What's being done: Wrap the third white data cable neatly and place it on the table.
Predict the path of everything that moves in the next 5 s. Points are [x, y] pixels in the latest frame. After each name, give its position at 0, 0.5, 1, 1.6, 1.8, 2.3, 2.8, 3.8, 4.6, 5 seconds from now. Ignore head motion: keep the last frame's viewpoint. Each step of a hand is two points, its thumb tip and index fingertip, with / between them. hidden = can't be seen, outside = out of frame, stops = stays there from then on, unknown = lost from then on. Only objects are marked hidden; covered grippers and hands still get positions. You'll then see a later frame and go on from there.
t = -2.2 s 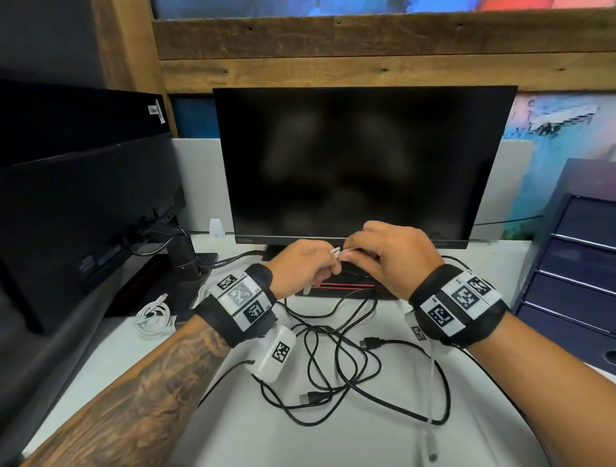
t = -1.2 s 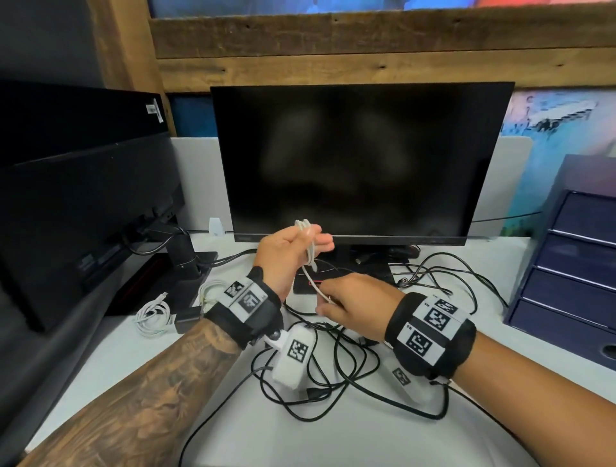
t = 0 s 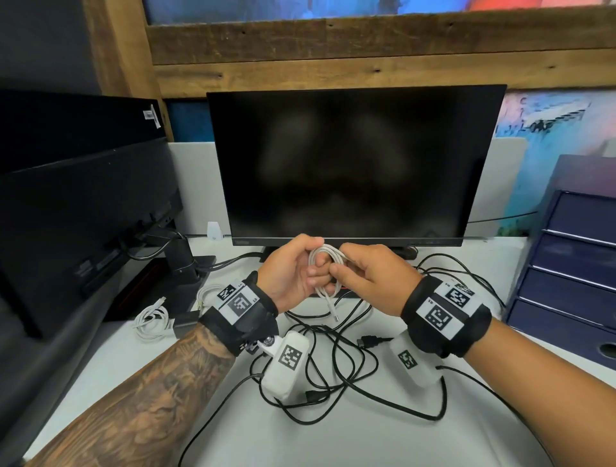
white data cable: [329, 260] [327, 266] [324, 263] [327, 264] [332, 268] [328, 264] [330, 265] [306, 236] [326, 260] [309, 263]
left hand: [323, 241]/[319, 263] [319, 237]/[312, 258] [317, 234]/[308, 255] [321, 236]/[312, 258] [326, 241]/[319, 263] [320, 235]/[318, 258] [322, 233]/[320, 256] [283, 203]/[288, 226] [320, 232]/[327, 241] [303, 248]/[308, 254]
right hand: [331, 267]/[344, 276] [338, 258]/[346, 276] [346, 255]/[337, 253] [348, 243]/[338, 250] [346, 247]/[334, 253] [336, 245]/[318, 264] [340, 251]/[331, 255] [324, 271]/[331, 282] [337, 251]/[333, 254] [320, 256]/[320, 257]

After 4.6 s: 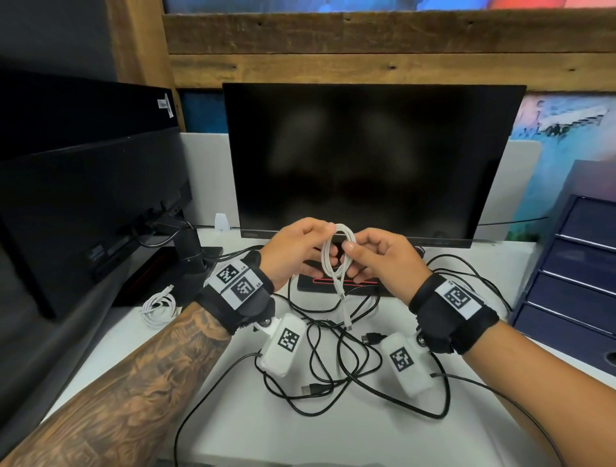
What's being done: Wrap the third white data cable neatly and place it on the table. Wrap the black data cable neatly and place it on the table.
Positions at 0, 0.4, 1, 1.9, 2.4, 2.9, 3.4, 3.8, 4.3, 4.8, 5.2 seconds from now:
white data cable: [337, 254] [319, 257] [227, 290] [251, 297] [238, 307] [242, 302] [242, 302] [242, 302] hidden hidden hidden
black data cable: [387, 397] [387, 397] [387, 397] [387, 397] [387, 397] [387, 397] [387, 397] [435, 365] [426, 321] [403, 311] [384, 229]
left hand: [331, 226]/[337, 236] [313, 242]/[317, 248] [204, 260]/[210, 267] [220, 289]/[221, 295] [211, 287]/[212, 293] [264, 267]/[269, 274] [358, 301]/[356, 305] [380, 295]/[378, 301] [344, 257]/[354, 256] [339, 230]/[336, 241] [322, 200]/[337, 198]
right hand: [347, 246]/[343, 249] [330, 251]/[329, 251] [238, 282]/[240, 277] [259, 282]/[264, 284] [241, 295]/[252, 294] [312, 260]/[316, 265] [390, 337]/[391, 330] [391, 307]/[390, 306] [388, 239]/[383, 243] [376, 234]/[364, 231] [387, 232]/[375, 235]

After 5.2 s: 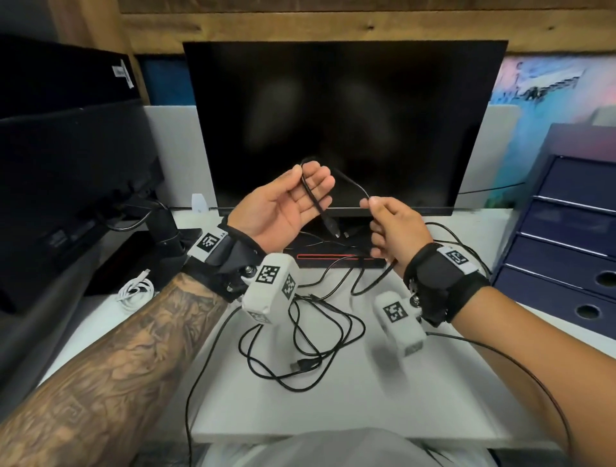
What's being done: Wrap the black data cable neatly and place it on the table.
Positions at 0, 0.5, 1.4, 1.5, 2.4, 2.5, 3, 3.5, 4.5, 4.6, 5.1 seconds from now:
black data cable: [366, 195] [309, 238] [331, 226] [323, 221] [335, 214] [331, 212] [331, 211] [342, 180] [329, 195] [334, 204] [328, 196]
left hand: [300, 169]/[317, 167] [282, 175]/[298, 174] [309, 180]/[318, 180] [302, 177]/[309, 174] [329, 195]/[337, 224] [333, 196]/[330, 232] [334, 216]/[323, 220] [337, 189]/[332, 214] [334, 194]/[341, 204] [332, 192]/[334, 214] [317, 181]/[315, 199]
right hand: [370, 201]/[358, 205] [316, 249]/[314, 259] [342, 220]/[328, 217] [332, 232]/[321, 243] [337, 221]/[333, 213] [335, 220]/[338, 213] [341, 223]/[345, 230] [361, 184]/[351, 176] [329, 226]/[330, 226] [337, 220]/[336, 213] [370, 190]/[355, 181]

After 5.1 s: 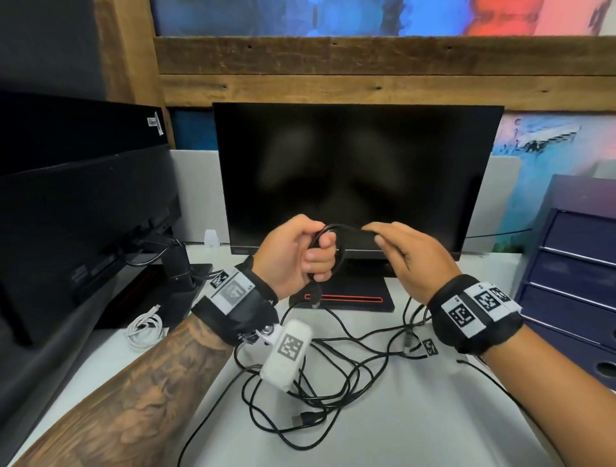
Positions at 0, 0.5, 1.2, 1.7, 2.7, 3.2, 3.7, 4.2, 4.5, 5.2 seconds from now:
black data cable: [337, 246] [328, 253] [313, 251] [349, 253] [346, 263] [338, 273] [340, 271] [335, 270] [344, 265] [320, 260]
left hand: [327, 230]/[324, 247] [318, 218]/[325, 217] [317, 232]/[327, 236] [347, 242]/[338, 265] [335, 238]/[343, 262] [336, 237]/[329, 263] [339, 232]/[333, 261] [337, 231]/[331, 261] [342, 230]/[337, 263] [323, 230]/[322, 239]
right hand: [377, 238]/[362, 229] [332, 284]/[320, 272] [328, 284]/[317, 285] [377, 228]/[392, 224] [348, 262]/[359, 269] [357, 263]/[354, 256] [355, 259]/[349, 250] [355, 256]/[339, 257] [323, 270]/[318, 271] [366, 244]/[369, 252]

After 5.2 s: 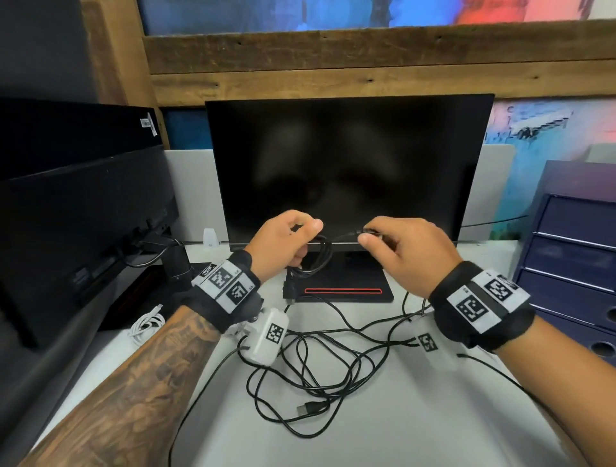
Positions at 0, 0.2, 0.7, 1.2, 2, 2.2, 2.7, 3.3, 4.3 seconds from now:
black data cable: [318, 253] [322, 251] [325, 248] [323, 249] [324, 234] [330, 243] [331, 255] [325, 238] [329, 246]
left hand: [320, 223]/[319, 232] [322, 226]/[330, 236] [316, 219]/[328, 228] [310, 220]/[327, 227] [300, 214]/[311, 211] [318, 213]/[327, 214] [323, 222]/[335, 227] [308, 205]/[319, 211] [321, 213]/[328, 222]
right hand: [362, 236]/[366, 243] [374, 228]/[371, 228] [355, 265]/[363, 219] [335, 268]/[342, 242] [322, 289]/[330, 283] [335, 273]/[334, 276] [351, 260]/[337, 245] [343, 253]/[346, 247] [347, 239]/[347, 236]

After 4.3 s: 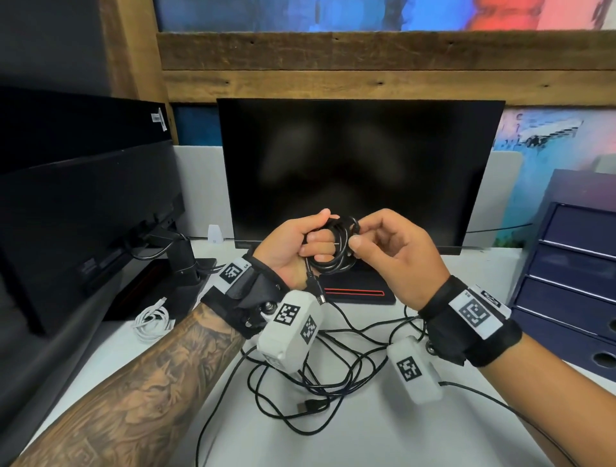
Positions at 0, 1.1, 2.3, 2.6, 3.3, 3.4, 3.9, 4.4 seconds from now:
black data cable: [335, 246] [341, 234] [354, 234] [356, 235] [351, 254] [351, 265] [353, 206] [355, 245]
left hand: [328, 213]/[335, 222] [336, 192]/[347, 203] [335, 221]/[345, 232] [335, 223]/[347, 233] [345, 238]/[350, 251] [344, 245]/[350, 253] [339, 213]/[348, 217] [364, 240]/[363, 239]
right hand: [353, 239]/[353, 236] [348, 249]/[361, 253] [365, 234]/[360, 241] [369, 236]/[362, 242] [362, 245]/[352, 251] [361, 251]/[348, 256] [366, 223]/[356, 231] [362, 247]/[363, 256]

